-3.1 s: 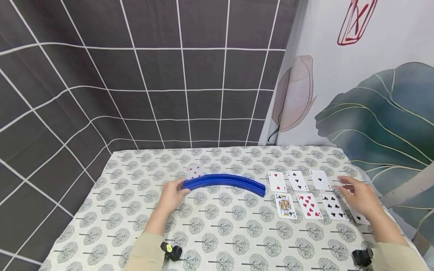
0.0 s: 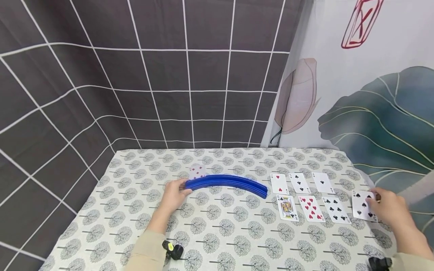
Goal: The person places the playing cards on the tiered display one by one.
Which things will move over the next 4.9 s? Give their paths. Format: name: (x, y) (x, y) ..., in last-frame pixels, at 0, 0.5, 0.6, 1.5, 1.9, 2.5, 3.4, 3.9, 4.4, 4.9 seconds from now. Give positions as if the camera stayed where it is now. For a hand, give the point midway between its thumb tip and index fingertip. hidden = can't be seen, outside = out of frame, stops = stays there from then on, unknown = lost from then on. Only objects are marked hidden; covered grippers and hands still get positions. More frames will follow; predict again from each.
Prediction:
five of spades playing card: (365, 206) (362, 195) (361, 193) (343, 186) (333, 185) (322, 181) (305, 179) (299, 178) (292, 176) (290, 174)
right hand: (378, 196) (379, 187) (378, 186) (359, 181) (350, 180) (336, 177) (319, 173) (312, 171) (306, 170) (301, 168)

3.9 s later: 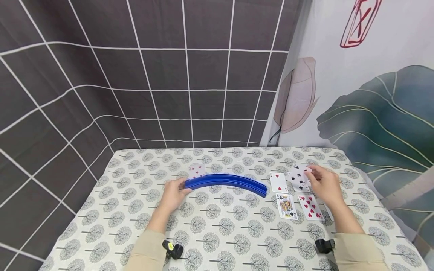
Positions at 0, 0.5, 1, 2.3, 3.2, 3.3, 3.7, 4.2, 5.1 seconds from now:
five of spades playing card: (298, 177) (292, 175) (289, 174) (274, 171) (265, 171) (263, 171) (257, 171) (250, 171) (237, 175)
right hand: (311, 170) (305, 169) (301, 167) (283, 166) (275, 166) (273, 166) (267, 165) (259, 165) (245, 169)

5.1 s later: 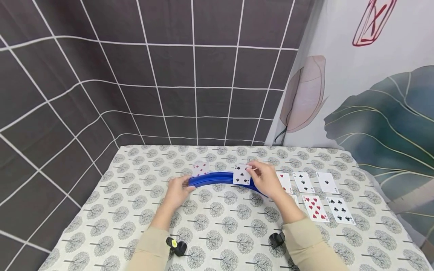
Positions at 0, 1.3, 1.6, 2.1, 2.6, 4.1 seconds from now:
five of spades playing card: (242, 175) (223, 176) (218, 176) (211, 177) (206, 176) (201, 177)
right hand: (249, 169) (230, 172) (225, 172) (219, 172) (214, 172) (231, 172)

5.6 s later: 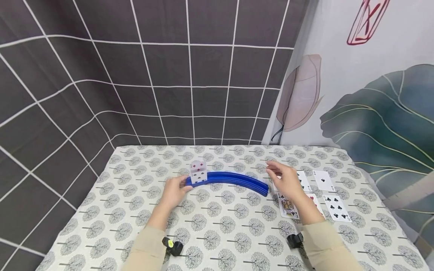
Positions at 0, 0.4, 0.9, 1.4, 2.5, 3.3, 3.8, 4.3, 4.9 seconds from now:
right hand: (270, 168) (278, 168) (286, 169) (295, 169) (310, 171) (320, 172) (329, 175) (326, 180) (325, 177)

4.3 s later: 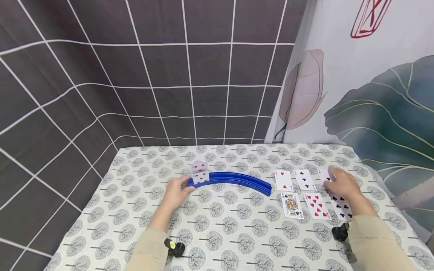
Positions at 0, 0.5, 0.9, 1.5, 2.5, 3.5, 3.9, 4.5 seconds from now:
ace of clubs playing card: (325, 178) (324, 178) (325, 178) (328, 178) (325, 172) (323, 167) (318, 165) (308, 164)

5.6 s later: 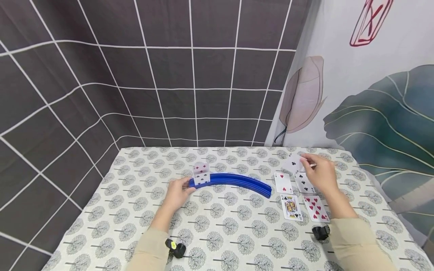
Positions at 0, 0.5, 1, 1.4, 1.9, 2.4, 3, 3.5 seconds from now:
ace of clubs playing card: (294, 163) (285, 162) (277, 160) (272, 160) (268, 159) (260, 159) (253, 160) (245, 161)
right hand: (306, 158) (297, 157) (289, 155) (283, 154) (278, 153) (270, 153) (262, 155) (253, 156)

